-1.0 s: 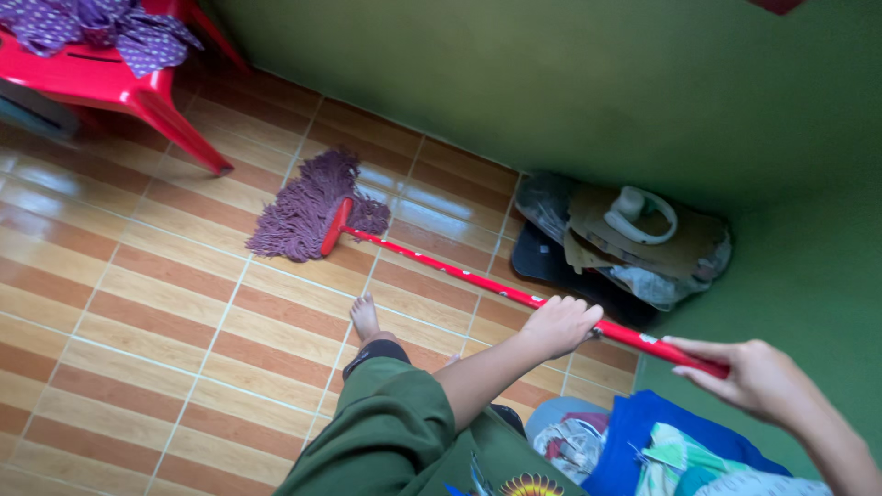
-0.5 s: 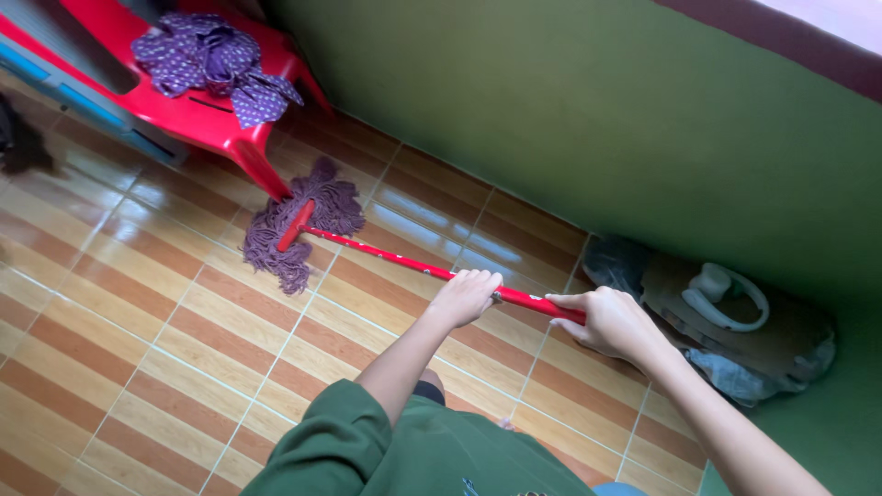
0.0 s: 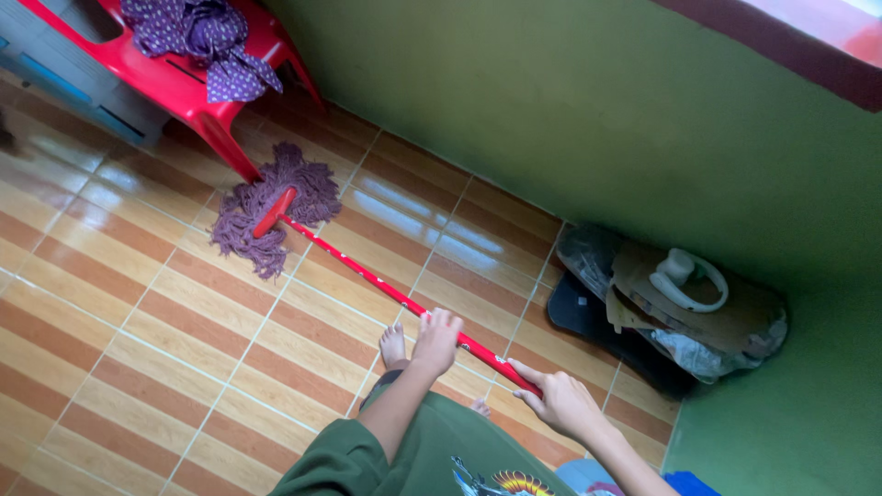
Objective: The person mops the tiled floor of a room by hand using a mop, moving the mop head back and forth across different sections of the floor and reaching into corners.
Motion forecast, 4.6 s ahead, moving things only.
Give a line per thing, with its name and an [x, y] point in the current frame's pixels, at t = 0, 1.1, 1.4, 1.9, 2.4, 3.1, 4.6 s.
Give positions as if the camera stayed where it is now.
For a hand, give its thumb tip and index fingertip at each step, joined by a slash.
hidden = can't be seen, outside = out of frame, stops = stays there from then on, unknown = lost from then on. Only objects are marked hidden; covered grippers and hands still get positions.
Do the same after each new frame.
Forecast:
red-handled mop with purple head: [379, 284] [470, 328] [377, 225] [321, 177] [429, 279] [509, 418] outside
left hand: [458, 344]/[457, 327] [485, 360]/[490, 336] [427, 298]/[431, 256] [398, 271]/[402, 238] [504, 361]/[506, 348] outside/[542, 488] outside
right hand: [516, 394]/[512, 359] outside/[622, 456] [482, 320]/[485, 297] [399, 266]/[402, 247] [559, 420]/[566, 416] outside outside

